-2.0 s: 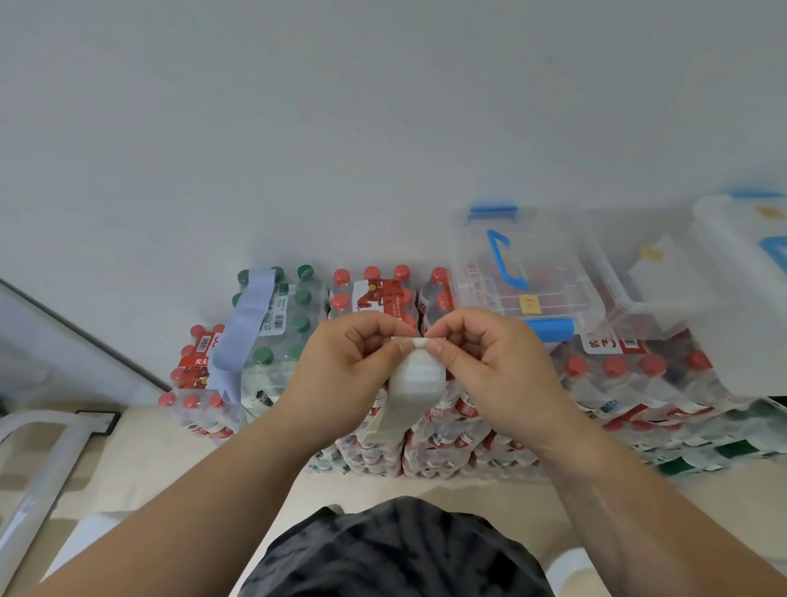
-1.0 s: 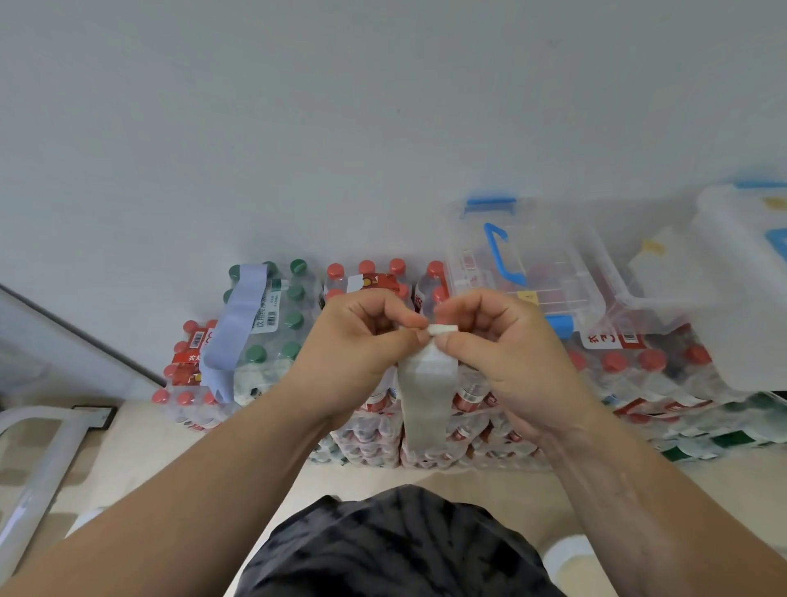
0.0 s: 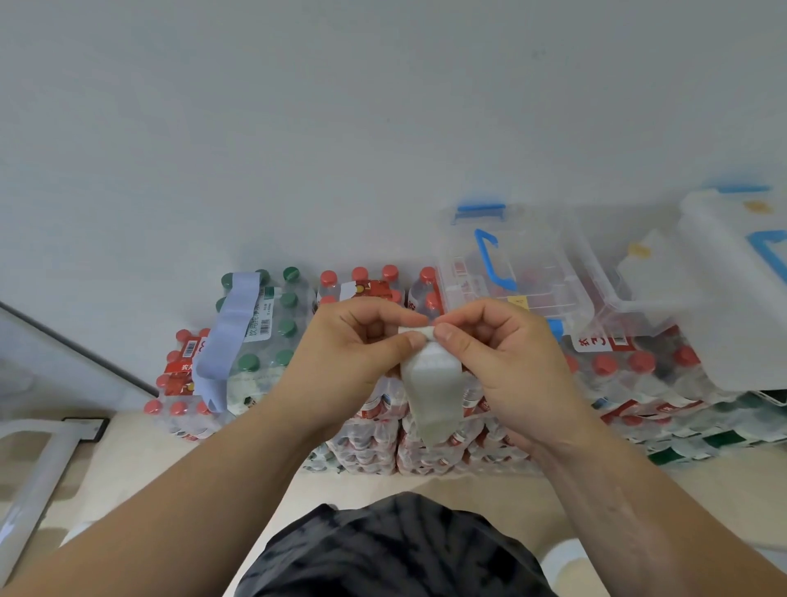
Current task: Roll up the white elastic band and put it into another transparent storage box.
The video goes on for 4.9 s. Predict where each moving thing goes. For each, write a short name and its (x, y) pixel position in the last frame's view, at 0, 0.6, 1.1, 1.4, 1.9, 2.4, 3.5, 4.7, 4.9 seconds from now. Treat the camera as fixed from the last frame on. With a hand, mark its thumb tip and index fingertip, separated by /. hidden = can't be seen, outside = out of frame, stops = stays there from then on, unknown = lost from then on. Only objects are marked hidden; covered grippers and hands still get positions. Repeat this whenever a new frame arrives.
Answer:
white elastic band: (432, 372) (433, 363) (430, 363) (437, 365) (427, 363) (429, 356) (434, 345) (428, 344) (421, 350)
left hand: (424, 336)/(428, 321) (431, 329)/(435, 313) (432, 323)/(434, 311) (420, 326)/(427, 302) (421, 328)/(422, 312) (426, 314)/(423, 308) (416, 305)/(418, 295) (414, 309)/(417, 293) (407, 299)/(412, 296)
right hand: (433, 328)/(434, 324) (443, 318)/(439, 309) (440, 320)/(444, 306) (438, 324)/(440, 311) (442, 317)/(438, 304) (437, 317)/(442, 297) (429, 324)/(447, 271) (429, 325)/(457, 267) (423, 332)/(449, 267)

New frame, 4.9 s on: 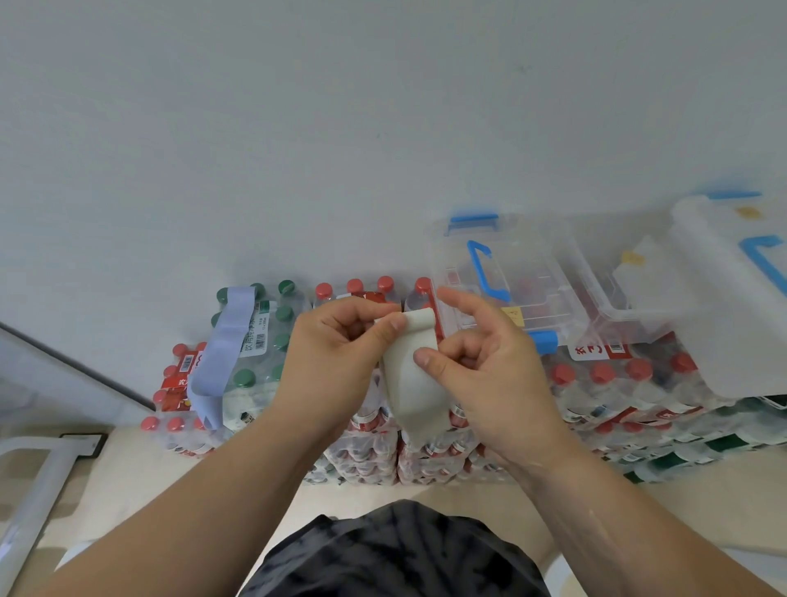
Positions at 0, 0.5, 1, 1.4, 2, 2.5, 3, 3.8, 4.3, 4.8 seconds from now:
white elastic band: (413, 367) (424, 374) (428, 373) (423, 360) (436, 353) (433, 337) (426, 344) (447, 371) (457, 354) (450, 348)
left hand: (398, 316)/(403, 313) (416, 350)/(411, 338) (413, 337)/(418, 325) (422, 331)/(419, 316) (427, 321)/(428, 307) (409, 302)/(415, 295) (406, 313)/(406, 300) (419, 349)/(426, 340) (437, 330)/(444, 306) (432, 330)/(434, 308)
right hand: (414, 349)/(439, 284) (414, 348)/(424, 317) (428, 336)/(430, 310) (437, 326)/(439, 309) (444, 309)/(449, 305) (441, 330)/(444, 297) (428, 348)/(433, 361) (442, 327)/(468, 329) (466, 306)/(465, 292) (464, 306)/(468, 290)

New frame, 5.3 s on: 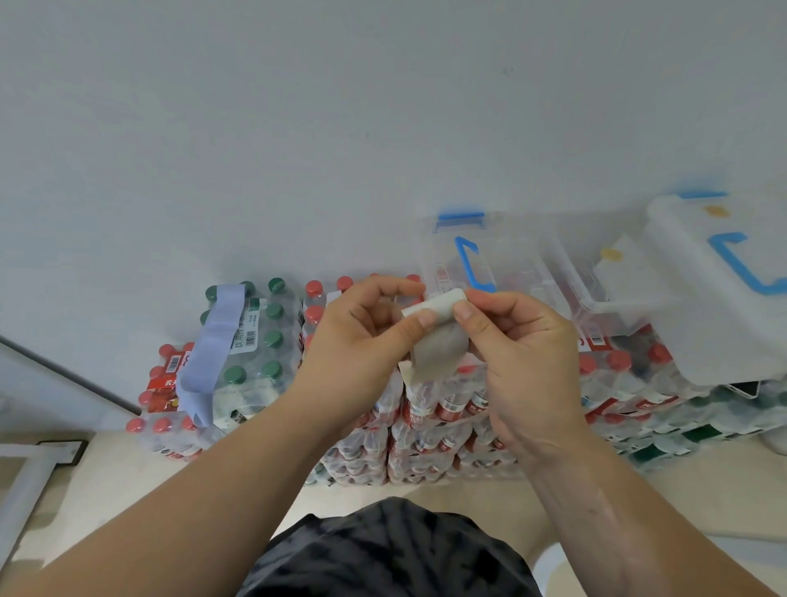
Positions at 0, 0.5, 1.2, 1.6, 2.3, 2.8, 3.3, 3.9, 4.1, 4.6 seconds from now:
white elastic band: (437, 330) (422, 329) (438, 337) (455, 328) (446, 322) (442, 330) (437, 331) (439, 321) (442, 332) (456, 334)
left hand: (433, 311)/(429, 294) (417, 325)/(424, 300) (426, 306)/(426, 277) (438, 308)/(446, 281) (433, 324)/(436, 289) (440, 308)/(444, 287) (428, 322)/(430, 298) (437, 326)/(433, 302) (439, 323)/(438, 292) (439, 316)/(443, 307)
right hand: (458, 302)/(461, 289) (441, 302)/(450, 305) (463, 301)/(463, 292) (464, 300)/(472, 283) (465, 291)/(469, 288) (469, 305)/(472, 293) (462, 301)/(465, 295) (464, 301)/(461, 289) (457, 307)/(463, 282) (465, 309)/(458, 279)

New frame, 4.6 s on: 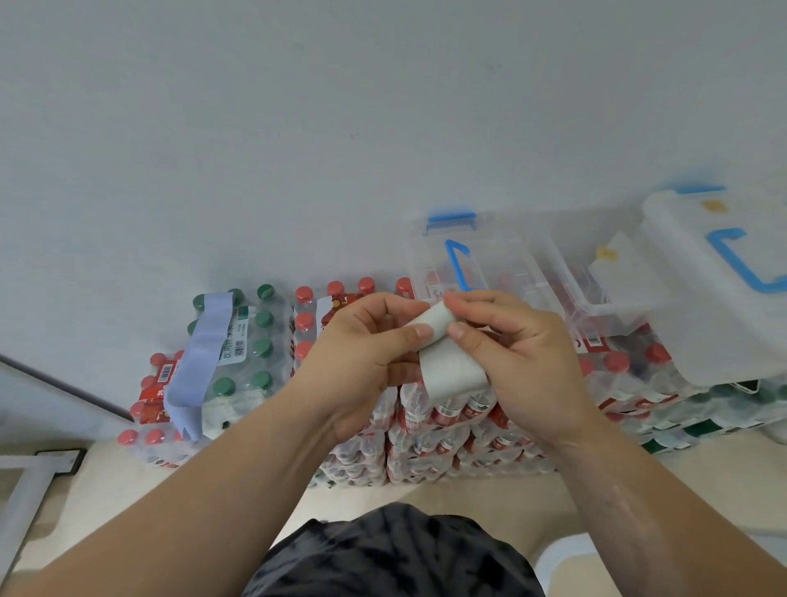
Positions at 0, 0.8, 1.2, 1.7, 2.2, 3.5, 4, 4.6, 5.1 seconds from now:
white elastic band: (444, 348) (454, 339) (482, 343) (455, 337) (409, 306) (550, 248) (567, 273) stops
left hand: (426, 329)/(431, 319) (441, 332)/(432, 322) (461, 338)/(463, 324) (439, 335)/(447, 314) (421, 314)/(418, 304) (559, 267)/(559, 253) (571, 290)/(574, 268) (571, 288)/(572, 266) (576, 285)/(573, 266)
right hand: (452, 323)/(443, 292) (464, 323)/(467, 279) (491, 317)/(476, 301) (464, 318)/(471, 292) (416, 297)/(437, 278) (594, 262)/(597, 251) (583, 309)/(583, 291) (599, 315)/(603, 301) (604, 311)/(606, 292)

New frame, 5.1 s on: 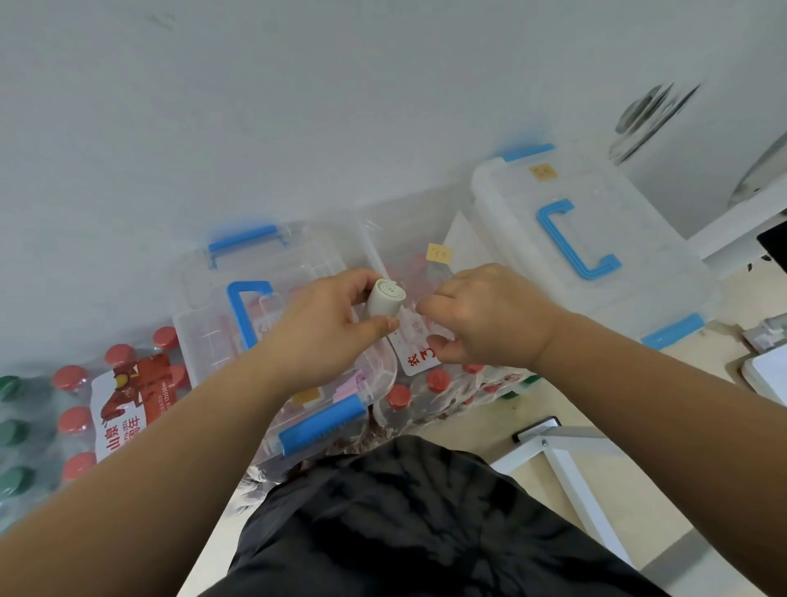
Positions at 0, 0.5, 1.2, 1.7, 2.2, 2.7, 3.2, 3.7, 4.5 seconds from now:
white elastic band: (385, 299) (386, 300) (384, 308) (385, 313) (384, 312) (382, 307) (387, 315) (399, 342) (405, 352)
left hand: (399, 319)/(395, 289) (399, 320)/(397, 294) (393, 332)/(394, 303) (391, 337)/(399, 310) (386, 336)/(397, 315) (388, 330)/(403, 309) (390, 339)/(403, 318) (411, 371)/(411, 342) (417, 377)/(413, 352)
right hand: (441, 336)/(439, 311) (424, 323)/(403, 318) (445, 311)/(449, 307) (411, 321)/(421, 290) (414, 328)/(431, 288) (418, 316)/(392, 236) (450, 321)/(445, 310) (452, 321)/(451, 307) (455, 309)/(456, 304)

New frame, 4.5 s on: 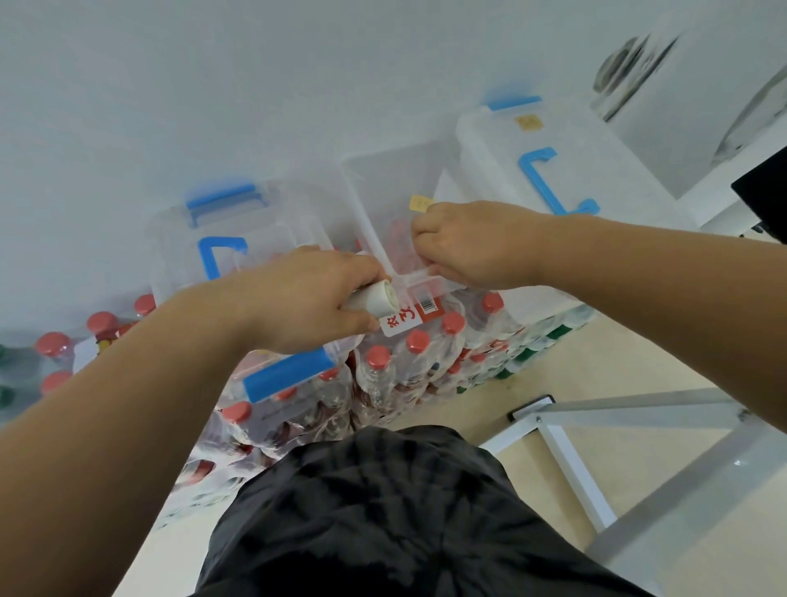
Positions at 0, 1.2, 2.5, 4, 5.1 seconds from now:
white elastic band: (375, 299) (377, 303) (374, 301) (408, 224) (377, 220)
open transparent storage box: (414, 211) (414, 211) (413, 210) (427, 214) (406, 173)
left hand: (386, 322)/(384, 300) (387, 327)/(391, 302) (383, 325)/(386, 304) (421, 267)/(404, 243) (404, 252)/(376, 245)
right hand: (427, 261)/(429, 257) (424, 268)/(417, 274) (418, 272)/(414, 270) (425, 266)/(412, 272) (411, 253)/(400, 271)

